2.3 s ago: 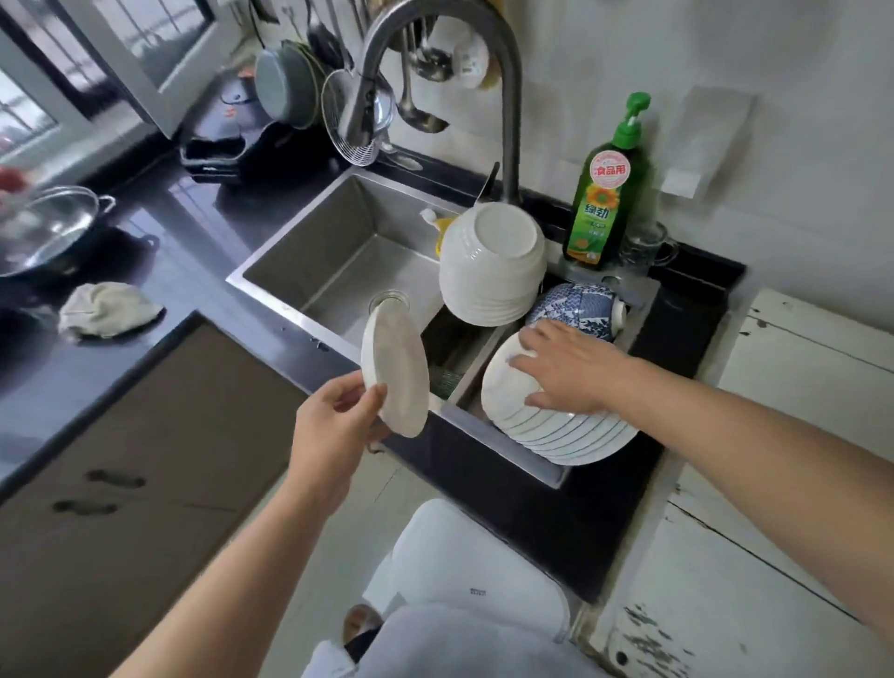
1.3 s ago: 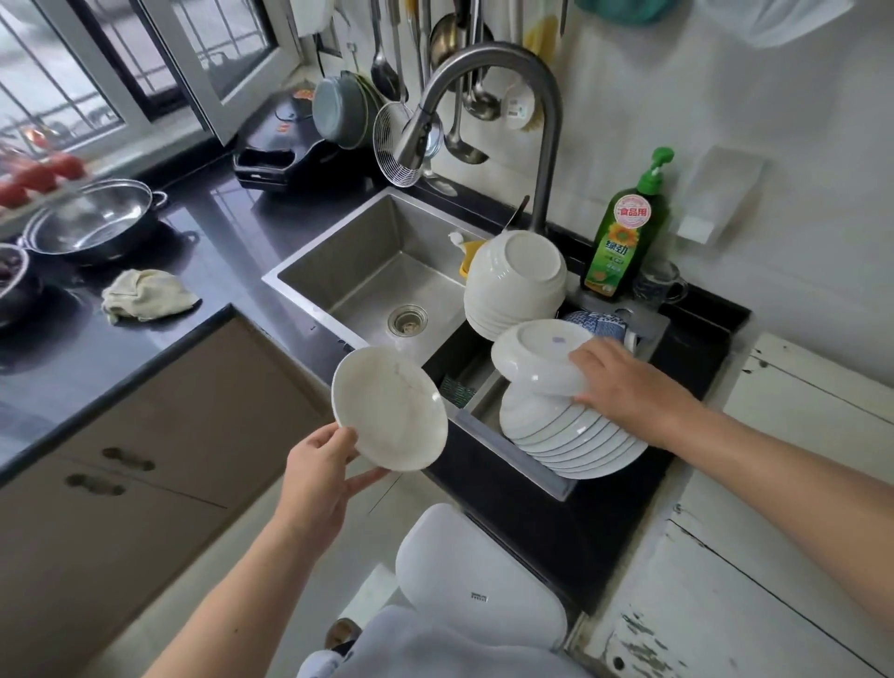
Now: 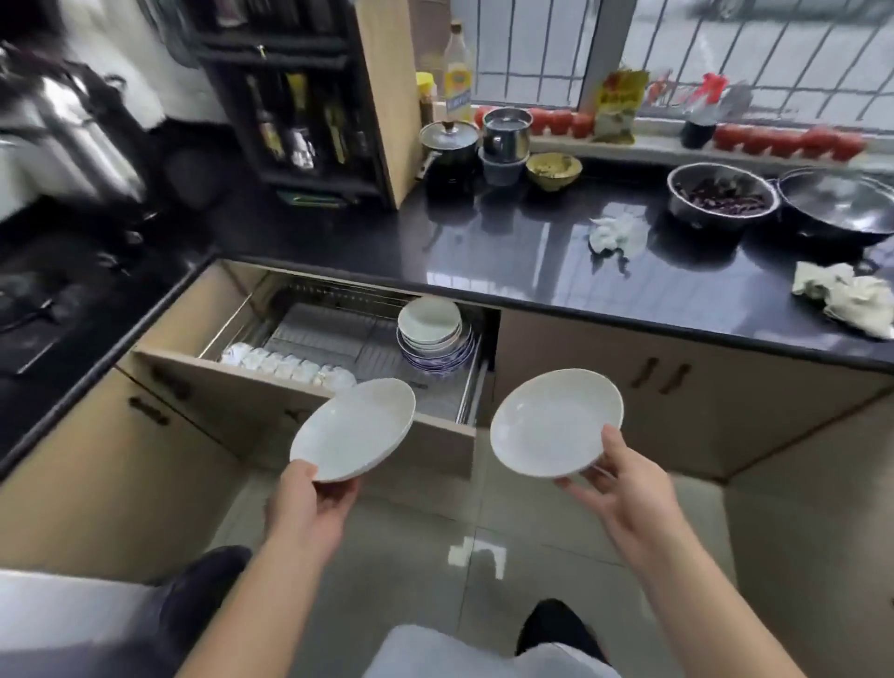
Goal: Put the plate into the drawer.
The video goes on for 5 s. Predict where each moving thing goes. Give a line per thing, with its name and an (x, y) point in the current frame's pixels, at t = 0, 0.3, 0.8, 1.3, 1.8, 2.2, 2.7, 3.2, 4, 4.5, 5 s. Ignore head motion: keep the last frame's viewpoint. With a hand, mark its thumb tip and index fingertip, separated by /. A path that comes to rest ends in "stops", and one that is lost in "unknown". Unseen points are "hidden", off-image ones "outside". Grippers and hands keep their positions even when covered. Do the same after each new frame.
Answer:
small plain white plate: (353, 429) (260, 412) (211, 339) (202, 312) (195, 310) (195, 310) (197, 311) (197, 312) (251, 316) (271, 306) (267, 306)
small plain white plate: (556, 422) (436, 350) (321, 295) (270, 294) (254, 298) (261, 303) (261, 303) (265, 305) (247, 295) stops
left hand: (323, 475)/(321, 452) (237, 443)/(236, 432) (188, 353)/(186, 351) (176, 303)/(181, 312) (180, 324)/(179, 312) (183, 327)/(181, 314) (183, 329)/(182, 315) (183, 327)/(183, 316) (180, 305)/(184, 306) (187, 313)/(189, 317) (186, 312)/(187, 317)
right hand: (605, 432)/(585, 438) (470, 349)/(459, 361) (339, 288)/(337, 303) (283, 296)/(285, 306) (256, 294)/(264, 300) (259, 291)/(273, 306) (261, 288)/(273, 300) (266, 280)/(272, 294) (280, 298)/(270, 310) (279, 301)/(293, 308) (263, 292)/(277, 304)

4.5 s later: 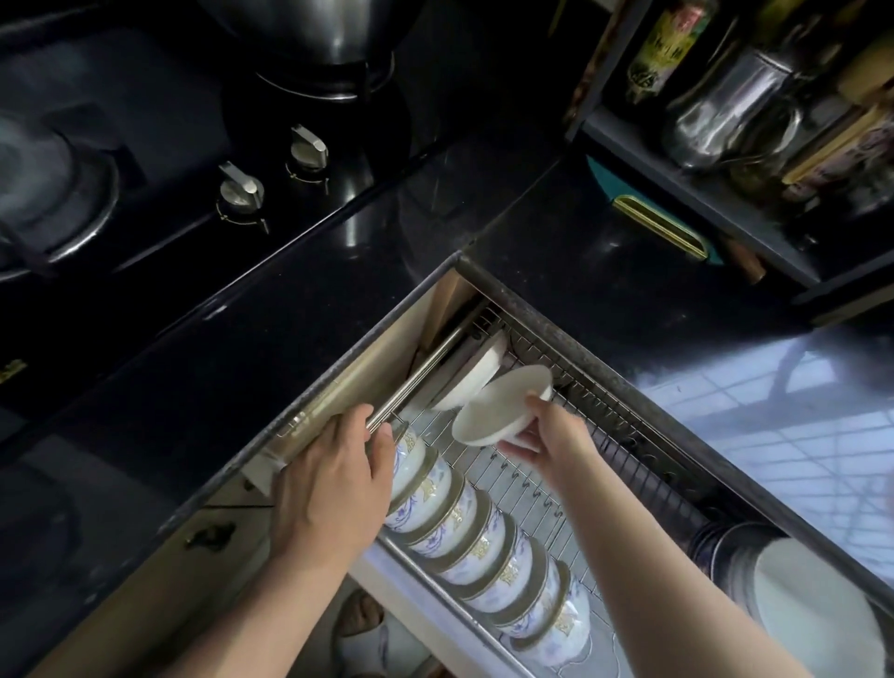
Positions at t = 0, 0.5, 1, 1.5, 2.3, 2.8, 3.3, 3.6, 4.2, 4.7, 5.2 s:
small plain white plate: (501, 405) (482, 384) (478, 384) (486, 382) stops
left hand: (386, 426)/(372, 410) (385, 427)/(372, 414) (387, 430)/(376, 420) (379, 437)/(382, 443) unknown
right hand: (523, 406)/(528, 413) (482, 351)/(490, 376) (486, 333)/(496, 367) (539, 385)/(523, 412) unknown

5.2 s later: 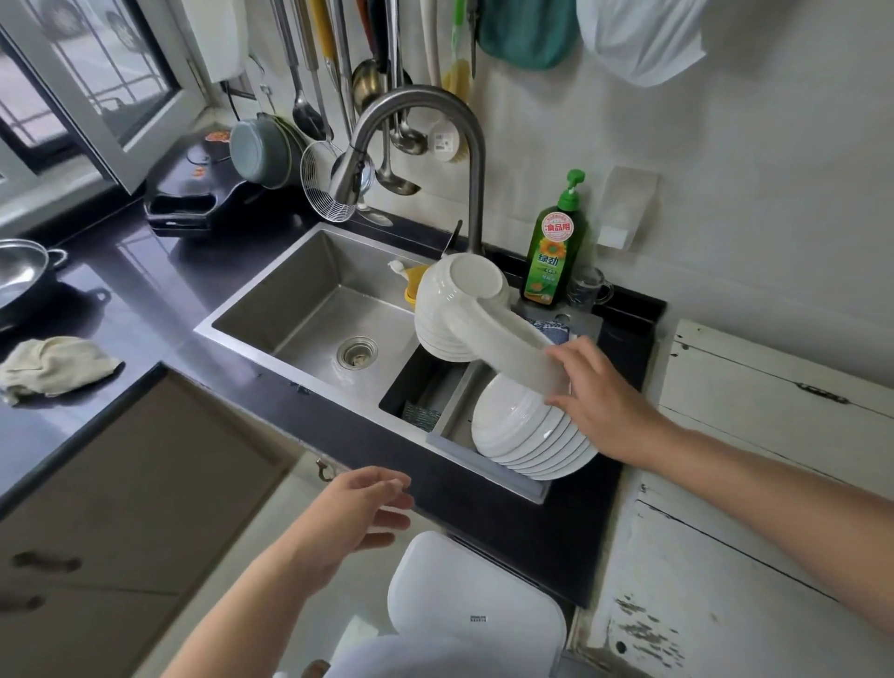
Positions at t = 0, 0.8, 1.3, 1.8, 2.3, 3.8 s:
deer-pattern plate with dark rim: (506, 345) (335, 471) (341, 478) (346, 468) (323, 473) hidden
deer-pattern plate with dark rim: (511, 415) (513, 409) (516, 410) (513, 369) (563, 296) hidden
left hand: (397, 485)/(412, 485) (263, 477)/(312, 462) (265, 478)/(314, 457) (274, 466)/(317, 445) (245, 474)/(290, 451) unknown
right hand: (546, 396)/(544, 356) (537, 441)/(500, 396) (548, 437)/(540, 409) (533, 383)/(532, 358) (628, 277)/(610, 274) unknown

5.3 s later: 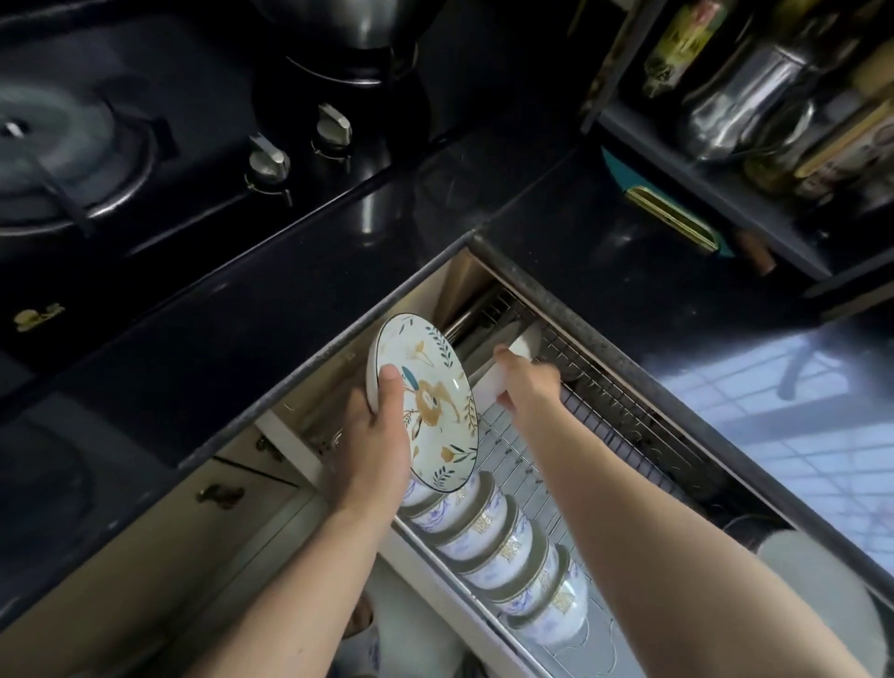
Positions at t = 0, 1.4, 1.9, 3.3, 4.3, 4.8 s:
deer-pattern plate with dark rim: (423, 403) (587, 475) (545, 424) (515, 381) stops
left hand: (384, 364)/(396, 375) (472, 366)/(476, 364) (480, 368)/(484, 374) (472, 346)/(466, 352) (478, 356)/(486, 362) (488, 390)/(503, 400)
right hand: (496, 347)/(516, 373) (662, 478)/(621, 478) (590, 414)/(567, 429) (516, 347)/(524, 372) (547, 416)/(552, 422) (750, 574)/(733, 562)

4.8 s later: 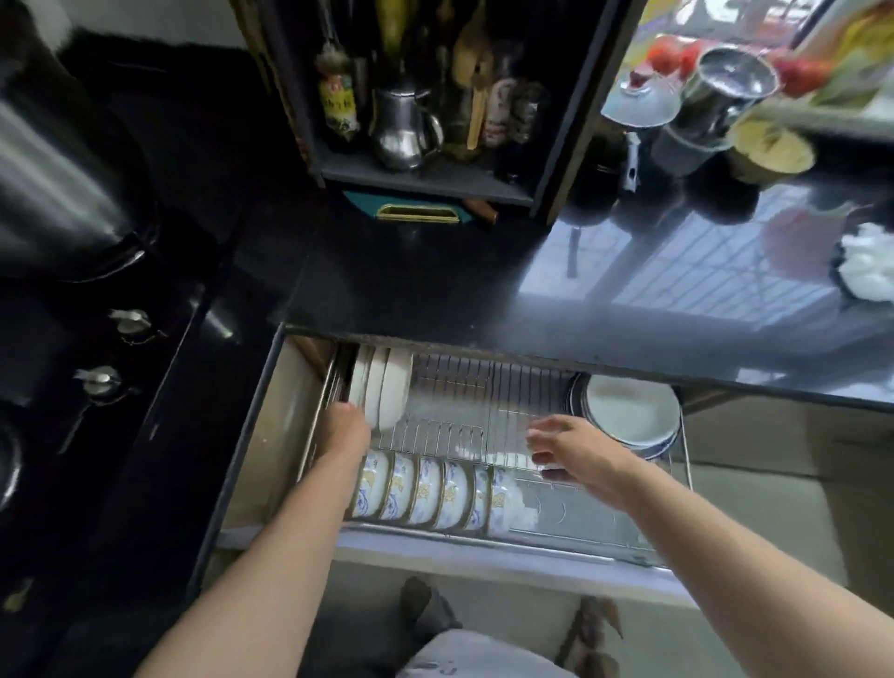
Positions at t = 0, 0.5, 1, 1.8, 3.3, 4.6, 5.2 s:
left hand: (356, 421)/(370, 420) outside outside outside outside outside outside
right hand: (527, 438)/(524, 434) outside outside outside outside outside outside

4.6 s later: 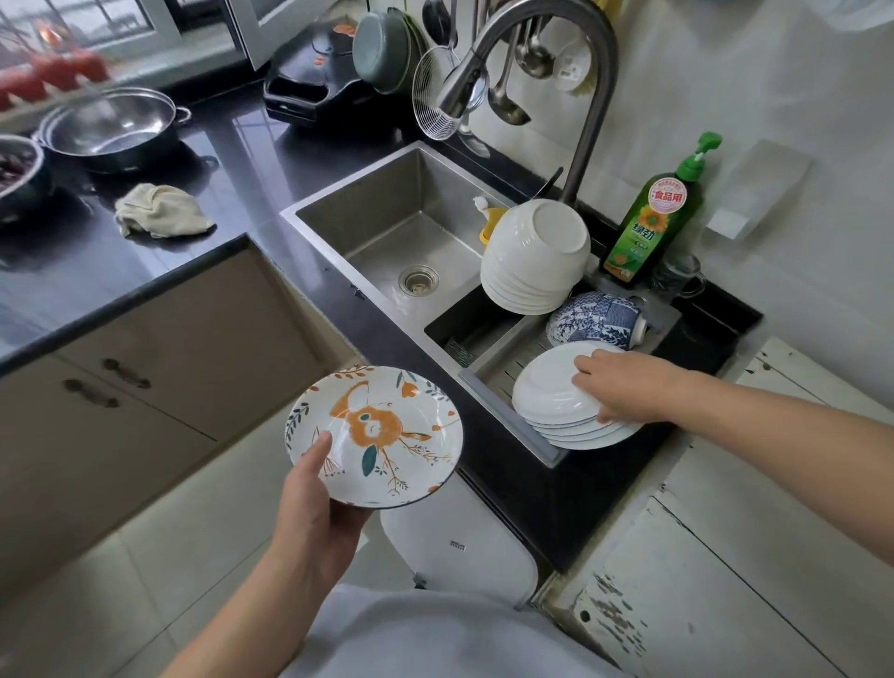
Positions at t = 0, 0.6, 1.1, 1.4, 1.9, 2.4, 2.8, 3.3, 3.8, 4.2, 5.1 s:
orange animal-pattern plate: (374, 435) (380, 434) (217, 501) outside outside outside outside outside outside outside outside
orange animal-pattern plate: (570, 383) (571, 332) (428, 433) (154, 542) outside outside outside outside outside outside outside
left hand: (334, 435)/(350, 420) (343, 431)/(358, 417) (176, 532)/(183, 501) outside outside outside outside outside outside outside outside
right hand: (595, 414)/(585, 385) (627, 336)/(614, 331) (461, 468)/(463, 424) (226, 545)/(221, 528) outside outside outside outside outside outside outside

